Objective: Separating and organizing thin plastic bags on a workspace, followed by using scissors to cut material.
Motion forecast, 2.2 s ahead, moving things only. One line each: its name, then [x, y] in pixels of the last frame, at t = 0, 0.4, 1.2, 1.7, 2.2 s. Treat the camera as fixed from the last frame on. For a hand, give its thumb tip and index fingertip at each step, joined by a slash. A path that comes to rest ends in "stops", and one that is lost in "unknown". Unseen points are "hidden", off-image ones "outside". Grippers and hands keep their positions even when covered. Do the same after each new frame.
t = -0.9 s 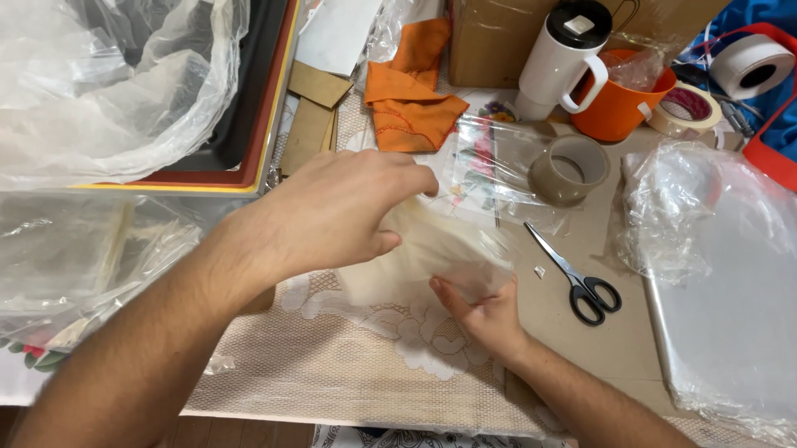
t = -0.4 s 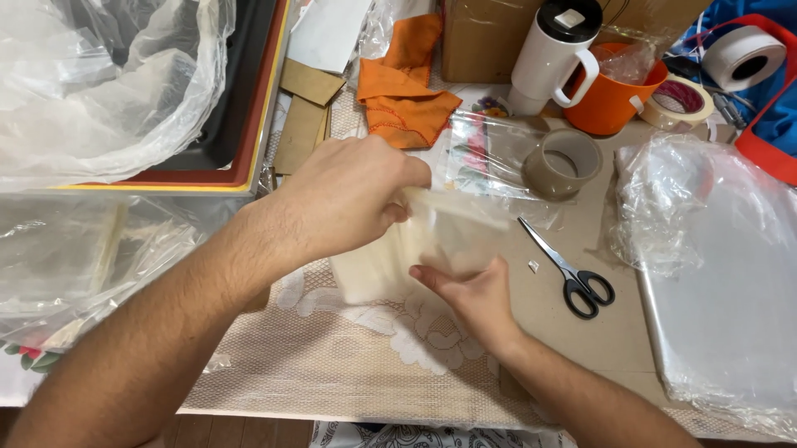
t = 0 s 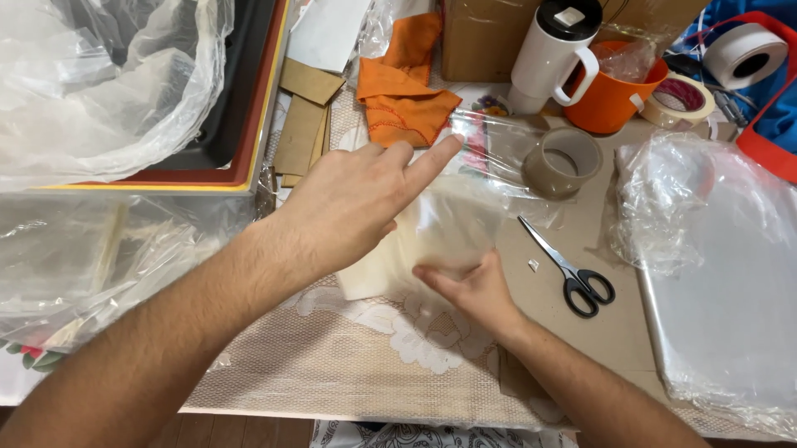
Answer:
stack of clear plastic bags: [420, 236] [411, 223] [400, 224] [401, 221] [558, 163]
left hand: [383, 217]/[454, 140] [400, 196]/[371, 55] [392, 242]/[383, 217] [398, 199]/[418, 197] [462, 184]/[492, 147]
right hand: [415, 269]/[420, 263] [425, 252]/[422, 253] [405, 229]/[423, 211] [411, 240]/[420, 222] [552, 183]/[542, 178]

